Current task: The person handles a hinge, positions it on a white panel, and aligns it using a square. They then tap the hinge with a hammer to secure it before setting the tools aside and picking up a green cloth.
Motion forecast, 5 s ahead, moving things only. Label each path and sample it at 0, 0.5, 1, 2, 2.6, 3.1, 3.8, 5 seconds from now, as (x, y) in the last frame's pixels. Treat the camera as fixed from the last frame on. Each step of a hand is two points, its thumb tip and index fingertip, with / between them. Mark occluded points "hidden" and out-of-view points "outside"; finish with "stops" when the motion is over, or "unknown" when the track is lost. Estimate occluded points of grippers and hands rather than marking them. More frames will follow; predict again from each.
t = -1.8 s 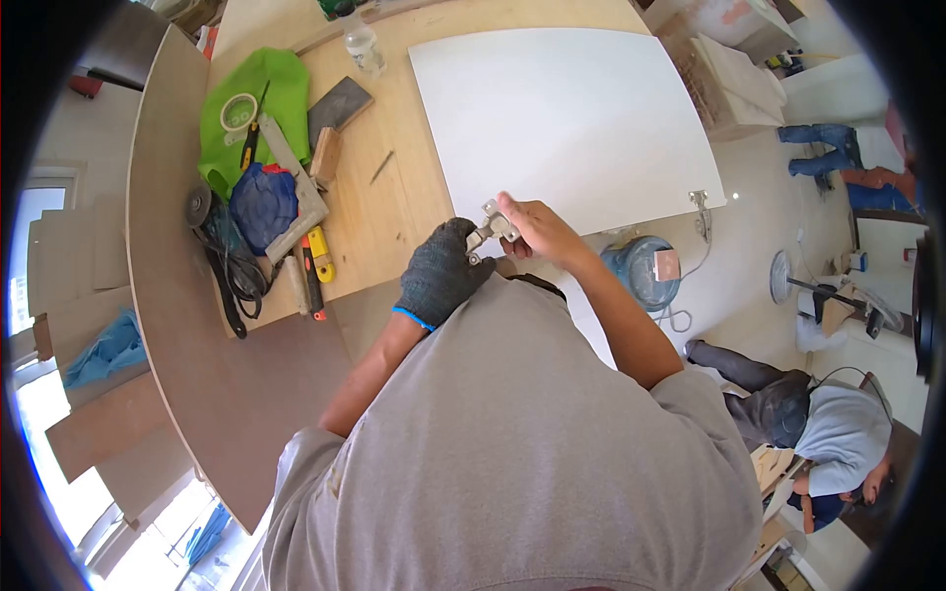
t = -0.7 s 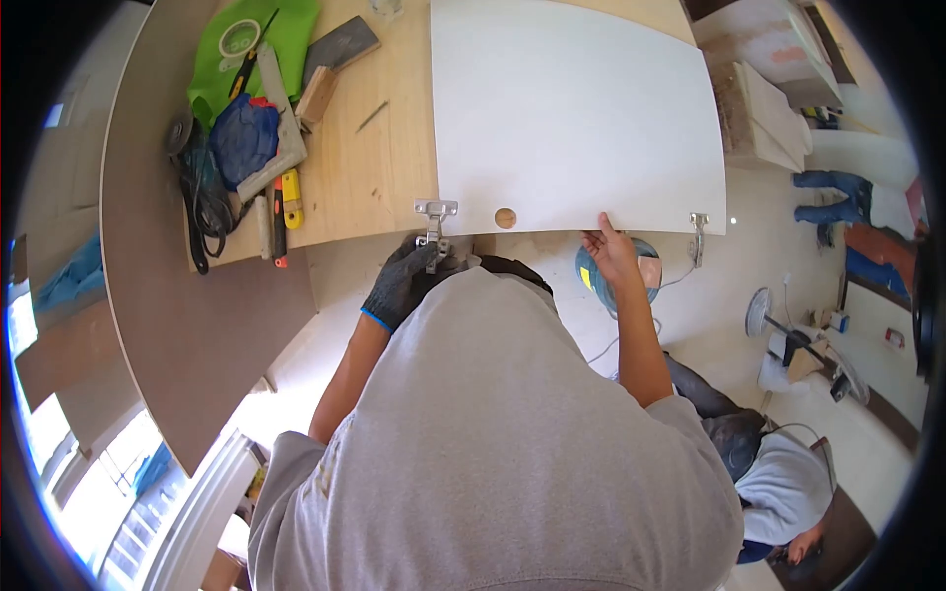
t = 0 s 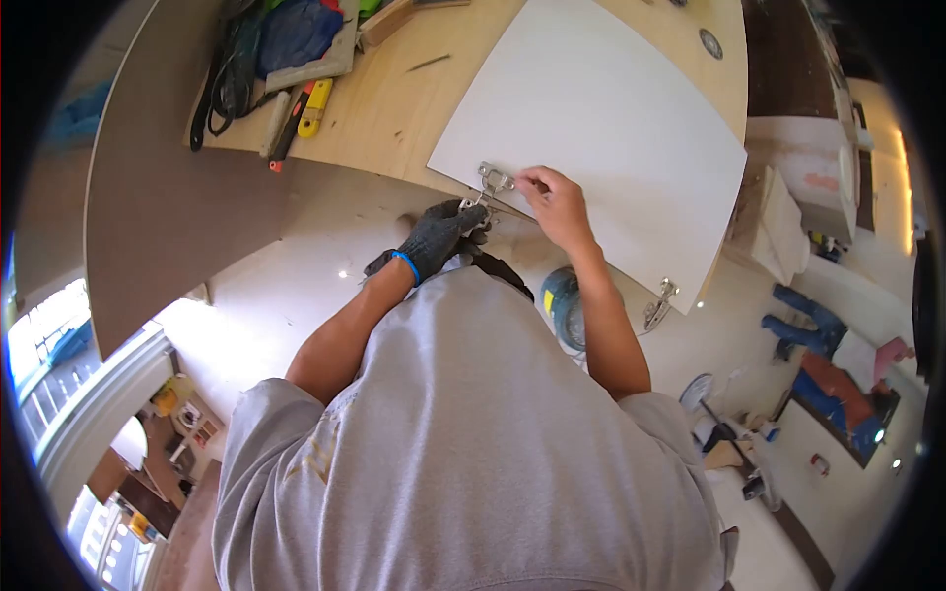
left hand: (482, 208)/(485, 220) (480, 212)/(482, 224) (481, 209)/(479, 220) (481, 207)/(478, 222) (482, 206)/(475, 226) (484, 206)/(476, 227) (484, 194)/(487, 217) (342, 82)/(324, 52)
right hand: (519, 183)/(519, 177) (503, 191)/(486, 165) (510, 193)/(488, 166) (511, 188)/(479, 171) (513, 188)/(476, 171) (514, 187)/(477, 172) (511, 187)/(478, 164) (525, 174)/(526, 147)

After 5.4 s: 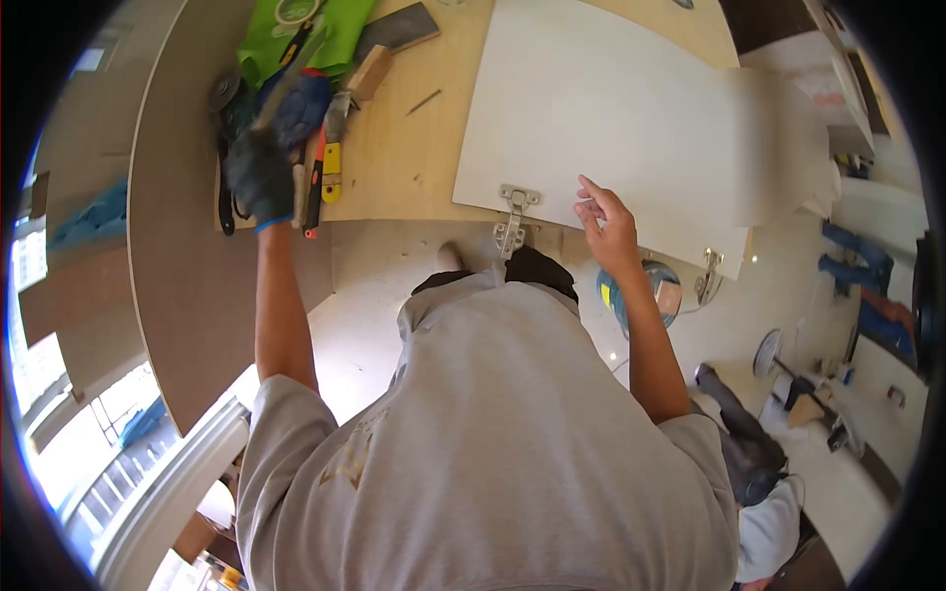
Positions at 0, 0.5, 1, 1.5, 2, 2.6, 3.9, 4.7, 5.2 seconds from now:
metal try square: (281, 92) (550, 113) (530, 168) (514, 169) (512, 172) (503, 169) (507, 172) stops
left hand: (272, 131)/(264, 140) (450, 146)/(460, 112) (453, 140)/(482, 117) (486, 138)/(457, 109) (480, 143)/(459, 115) (466, 143)/(441, 150) (479, 163)/(439, 112) (480, 165)/(439, 104) (481, 164)/(440, 104)
right hand: (579, 206)/(581, 178) (647, 119)/(599, 114) (634, 180)/(617, 175) (586, 198)/(587, 174) (567, 216)/(577, 195) (548, 216)/(567, 187) (541, 222)/(564, 185) (506, 238)/(548, 173) (504, 227)/(549, 170)

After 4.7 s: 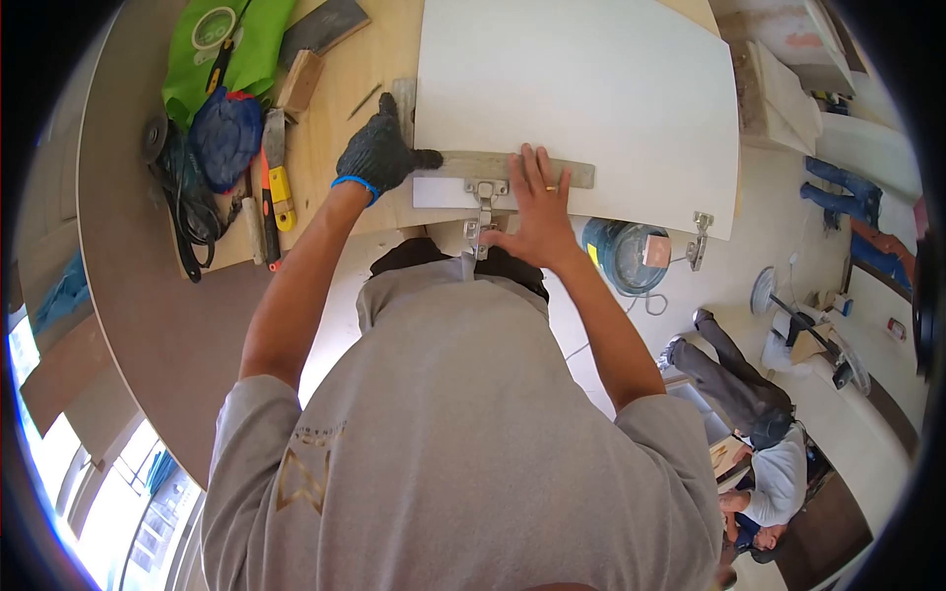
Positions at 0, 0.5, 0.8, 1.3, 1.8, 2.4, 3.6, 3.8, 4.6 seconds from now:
left hand: (437, 162)/(381, 100) (437, 161)/(381, 100) (436, 160)/(381, 100) (435, 162)/(381, 100) (435, 164)/(379, 99) (440, 171)/(377, 101) (499, 218)/(474, 234) (501, 216)/(478, 231) (477, 180)/(443, 191)
right hand: (478, 237)/(514, 158) (474, 226)/(515, 154) (475, 226)/(514, 156) (475, 225)/(510, 158) (515, 227)/(530, 160) (524, 213)/(532, 166) stops

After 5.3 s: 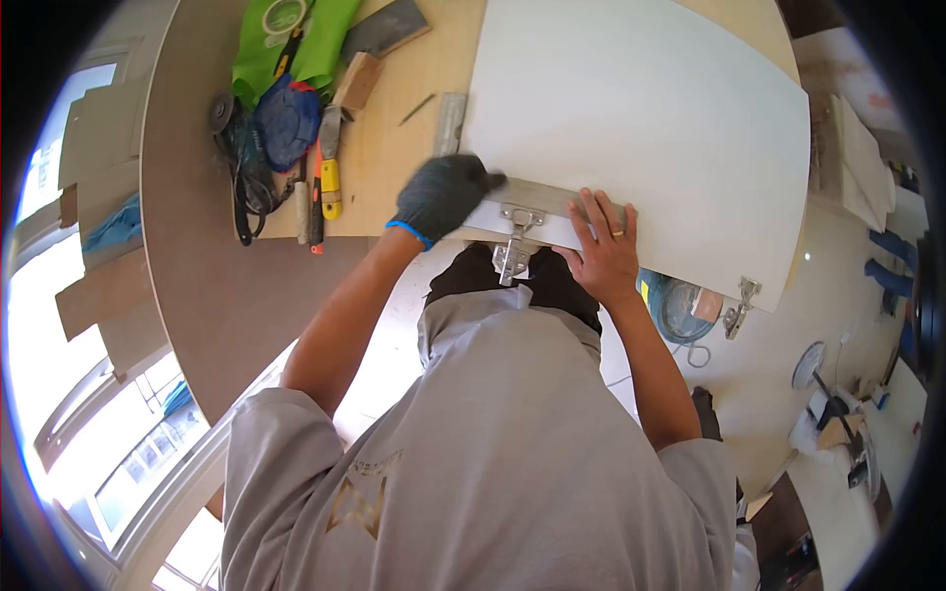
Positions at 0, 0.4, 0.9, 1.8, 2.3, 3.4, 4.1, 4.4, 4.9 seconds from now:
metal try square: (520, 194) (512, 191) (513, 192) (513, 188) (516, 189) (516, 190) (505, 186) (455, 111) (456, 108)
left hand: (502, 183)/(477, 180) (481, 166)/(436, 155) (480, 184)/(433, 148) (478, 178)/(429, 122) (482, 185)/(427, 126) (484, 186)/(430, 127) (487, 182)/(450, 139) (494, 184)/(467, 141) (490, 174)/(472, 138)
right hand: (560, 250)/(572, 204) (558, 248)/(570, 204) (558, 247)/(571, 203) (551, 233)/(548, 203) (552, 231)/(555, 203) (548, 239)/(534, 215) (347, 178)/(334, 171) (315, 181)/(335, 147) (332, 162)/(322, 139)

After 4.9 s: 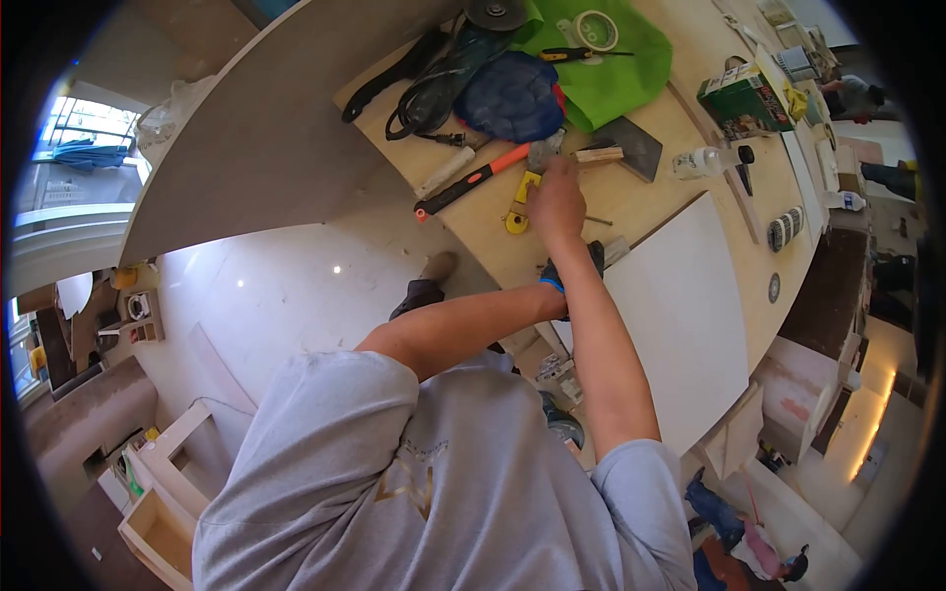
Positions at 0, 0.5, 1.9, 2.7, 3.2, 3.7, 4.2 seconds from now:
metal try square: (615, 250) (618, 248) (599, 335) stops
orange and black claw hammer: (480, 173) (491, 162) (670, 270) (600, 393) (595, 384) (595, 392) (595, 382)
left hand: (592, 306)/(600, 273) (588, 306)/(601, 275) (587, 308)/(591, 255) (585, 312)/(596, 244) stops
right hand: (528, 184)/(542, 162) (490, 179)/(479, 158) (646, 312)/(664, 279) (598, 398)/(602, 387) (593, 391)/(597, 382) (593, 397)/(597, 388) (592, 389)/(597, 380)

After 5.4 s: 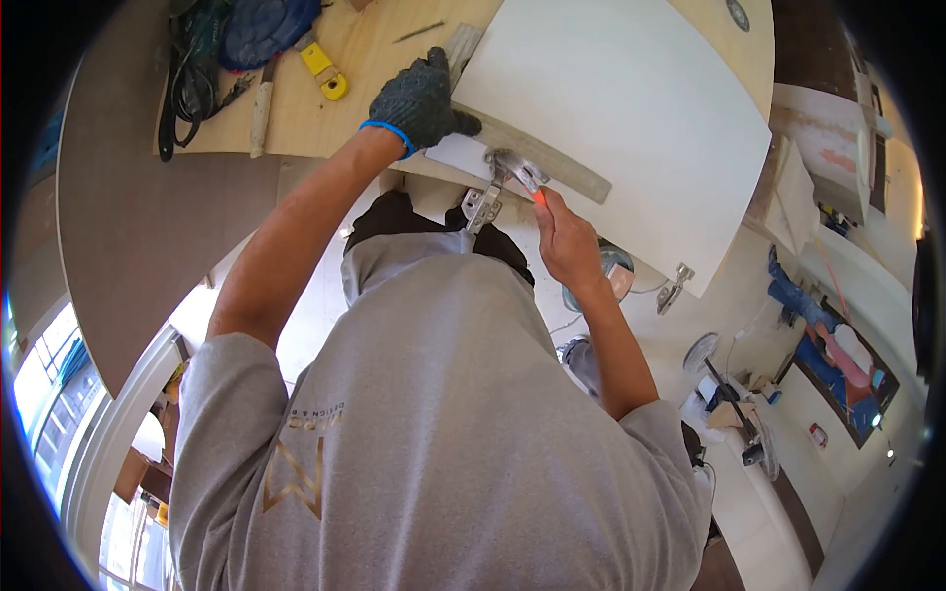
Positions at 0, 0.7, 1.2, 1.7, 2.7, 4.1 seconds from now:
orange and black claw hammer: (541, 198) (546, 200) (559, 202) (553, 211) (568, 163) (575, 173)
left hand: (470, 124)/(433, 53) (472, 126)/(429, 53) (487, 143)/(433, 52) (485, 142)/(433, 55) (456, 108)/(430, 50) (496, 150)/(439, 52)
right hand: (536, 206)/(538, 191) (541, 209)/(544, 195) (555, 213)/(556, 200) (549, 221)/(555, 201) (551, 170)/(568, 164) (562, 179)/(573, 163)

